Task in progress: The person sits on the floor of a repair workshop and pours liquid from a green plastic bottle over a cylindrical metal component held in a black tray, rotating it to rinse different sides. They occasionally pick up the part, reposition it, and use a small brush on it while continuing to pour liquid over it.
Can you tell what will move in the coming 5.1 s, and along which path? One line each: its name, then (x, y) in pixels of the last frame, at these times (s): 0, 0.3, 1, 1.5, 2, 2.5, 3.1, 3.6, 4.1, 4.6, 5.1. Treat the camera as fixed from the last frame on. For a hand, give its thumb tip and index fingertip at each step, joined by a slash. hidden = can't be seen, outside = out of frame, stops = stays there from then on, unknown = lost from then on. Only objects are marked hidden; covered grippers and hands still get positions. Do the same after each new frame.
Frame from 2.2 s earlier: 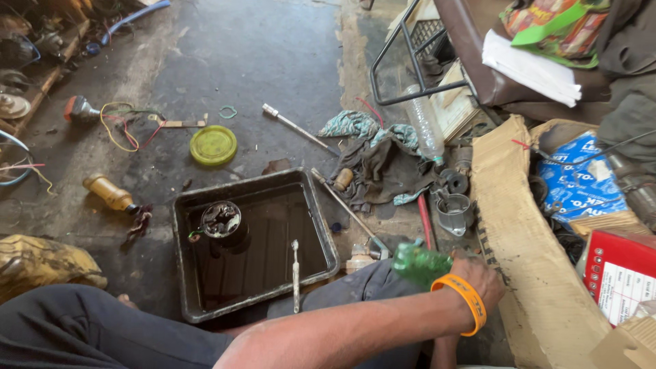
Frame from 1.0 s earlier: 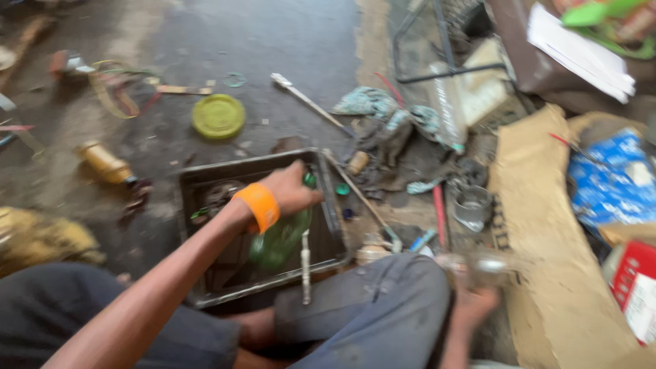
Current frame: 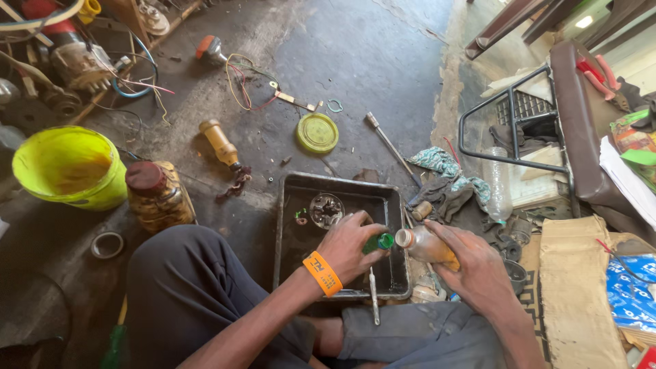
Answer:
left hand: (386, 254)/(384, 232) (385, 257)/(385, 234) (386, 256)/(385, 239) (385, 256)/(385, 240) (386, 258)/(384, 243) (386, 259)/(383, 245) (383, 258)/(381, 246) (382, 258)/(379, 248) stops
right hand: (437, 267)/(431, 220) (441, 270)/(432, 222) (446, 269)/(431, 224) (449, 270)/(434, 224) (449, 271)/(434, 227) (449, 270)/(435, 225) (452, 270)/(438, 224) (453, 270)/(438, 224) (454, 269)/(437, 222) (457, 268)/(437, 223) (460, 266)/(435, 222)

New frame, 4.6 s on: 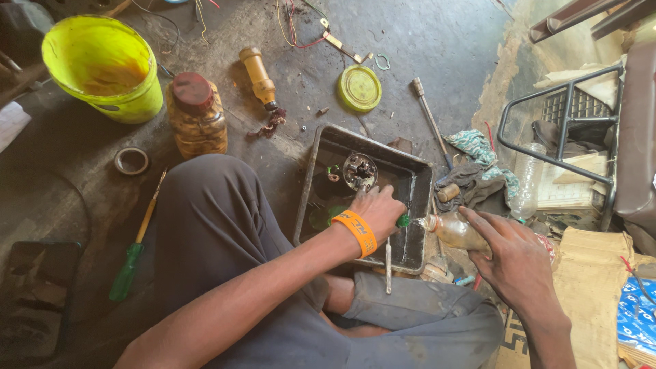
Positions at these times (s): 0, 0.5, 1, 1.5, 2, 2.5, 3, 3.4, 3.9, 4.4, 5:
green plastic bottle: (398, 219) (399, 221) (400, 223) (400, 224) (398, 225) (389, 224) (380, 215) (363, 201) (361, 207) (349, 213) (345, 221)
clear bottle with red and white label: (474, 235) (474, 233) (477, 229) (485, 226) (487, 222) (489, 226) (463, 254) (480, 276) stops
blue bottle cap: hidden hidden hidden hidden hidden hidden hidden hidden (416, 211) (380, 211) (381, 212)
left hand: (397, 232)/(394, 220) (395, 233)/(393, 221) (396, 234)/(392, 221) (397, 236)/(391, 222) (397, 237)/(390, 221) (391, 235)/(386, 222) (387, 226)/(389, 205) (377, 215)/(375, 194) (376, 216)/(373, 194) (361, 220)/(367, 199) (359, 222)/(363, 202)
right hand: (473, 255)/(465, 208) (477, 254)/(463, 206) (477, 248)/(457, 201) (474, 242)/(449, 199) (471, 235)/(440, 198) (460, 244)/(432, 199) (458, 267)/(476, 239) (410, 224)/(414, 210) (412, 218)/(418, 204) (377, 222)/(383, 201) (378, 228)/(384, 203)

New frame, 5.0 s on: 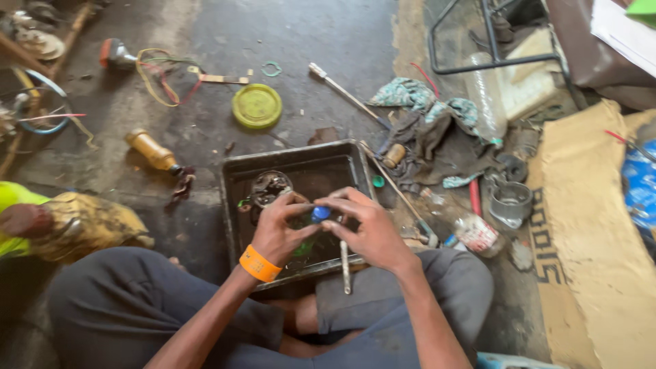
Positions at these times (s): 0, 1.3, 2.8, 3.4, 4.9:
green plastic bottle: (305, 234) (323, 227) (332, 235) (341, 233) (241, 159)
clear bottle with red and white label: (465, 224) (465, 224) (465, 224) (465, 224) (334, 135)
blue bottle cap: (321, 213) (338, 222) (351, 237) (363, 232) (250, 141)
left hand: (320, 228)/(315, 207) (342, 236)/(335, 216) (342, 243)/(346, 230) (355, 244)/(353, 225) (264, 151)/(240, 144)
right hand: (326, 229)/(320, 203) (343, 233)/(339, 211) (353, 234)/(368, 250) (366, 245)/(379, 229) (358, 158)/(328, 138)

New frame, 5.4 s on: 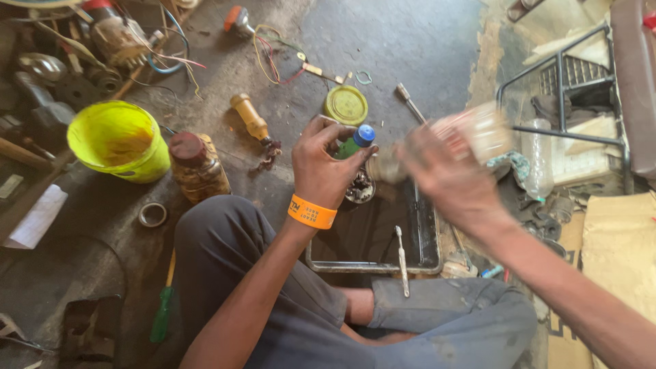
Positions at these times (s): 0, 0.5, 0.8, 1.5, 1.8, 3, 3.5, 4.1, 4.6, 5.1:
green plastic bottle: (347, 149) (365, 161) (385, 199) (440, 226) (439, 226) (434, 227) (431, 226) (489, 180) (471, 187) (487, 196)
clear bottle with red and white label: (455, 139) (499, 223) (510, 263) stops
blue bottle cap: (365, 134) (379, 151) (385, 170) (428, 228) (425, 233) (421, 238) (412, 234) (436, 174) (414, 187) (421, 183)
cylindrical metal motor housing with green wire: (359, 189) (359, 189) (359, 189) (359, 189) (340, 190) (342, 179) (347, 178) (375, 180) (367, 187) (374, 195)
left hand: (372, 149)/(353, 134) (386, 167)/(369, 150) (396, 188)/(384, 170) (383, 235)/(367, 212) (344, 214)/(314, 202) (353, 189)/(303, 179) (353, 190)/(315, 170) (363, 176)/(355, 162) (362, 196)/(355, 180) (365, 202)/(361, 189)
right hand: (430, 166)/(405, 144) (489, 234)/(504, 199) (433, 232)/(420, 223) (443, 227)/(436, 219) (441, 229)/(432, 221) (436, 232)/(427, 223) (434, 228)/(429, 221) (478, 187)/(482, 176) (458, 193)/(466, 182) (468, 192)/(485, 182)

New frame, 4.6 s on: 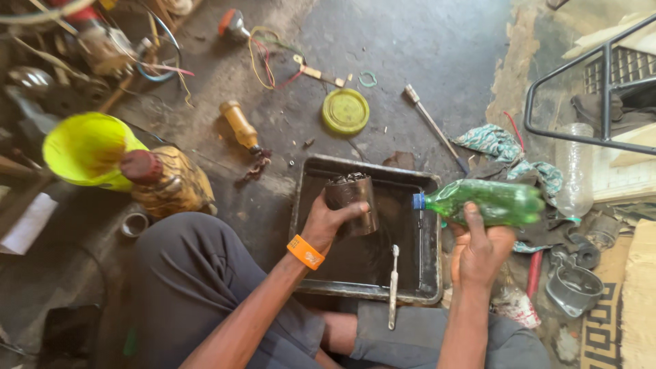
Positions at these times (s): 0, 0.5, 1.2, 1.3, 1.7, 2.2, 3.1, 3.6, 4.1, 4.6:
green plastic bottle: (484, 203) (499, 216) (518, 217) (517, 217) (515, 220) (525, 220) (527, 222) (529, 225) (512, 223) (484, 227)
blue bottle cap: (419, 201) (423, 198) (444, 187) (442, 189) (438, 195) (445, 196) (449, 196) (448, 198) (428, 211) (399, 218)
cylindrical metal motor housing with green wire: (352, 204) (358, 214) (357, 212) (357, 213) (360, 217) (362, 219) (366, 215) (377, 223) stops
left hand: (360, 208)/(356, 190) (363, 215)/(363, 200) (355, 205)/(358, 205) (354, 207)/(358, 206) (361, 214)/(365, 213) (362, 218)/(362, 211) (371, 247)/(361, 202) (377, 252)/(366, 200) stops
right hand: (468, 209)/(479, 197) (477, 211)/(498, 201) (494, 211)/(519, 199) (494, 210)/(524, 199) (489, 214)/(529, 204) (498, 213)/(531, 204) (500, 215)/(539, 206) (502, 217)/(539, 208) (484, 218)/(520, 208) (456, 223)/(487, 207)

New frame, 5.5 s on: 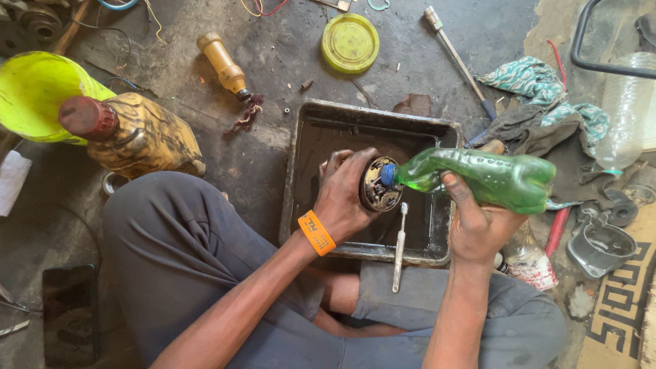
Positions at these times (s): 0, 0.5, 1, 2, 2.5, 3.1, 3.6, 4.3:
green plastic bottle: (478, 178) (469, 181) (531, 182) (530, 190) (526, 190) (528, 182) (525, 179) (512, 173)
blue bottle cap: (390, 175) (384, 182) (436, 159) (429, 179) (427, 174) (430, 158) (429, 161) (420, 175)
cylindrical metal motor housing with green wire: (379, 184) (379, 183) (381, 181) (384, 185) (381, 183) (389, 195) stops
left hand: (386, 204)/(374, 149) (385, 204)/(374, 149) (388, 212)/(373, 150) (393, 202)/(377, 149) (383, 204)/(373, 148) (394, 222)/(382, 163) (391, 222)/(380, 158) (382, 207)/(382, 159)
right hand: (450, 177)/(492, 154) (442, 180)/(461, 169) (502, 174)/(554, 161) (497, 185)/(550, 168) (496, 181)/(545, 168) (497, 177)/(553, 165) (496, 174)/(559, 164) (482, 175)/(513, 155)

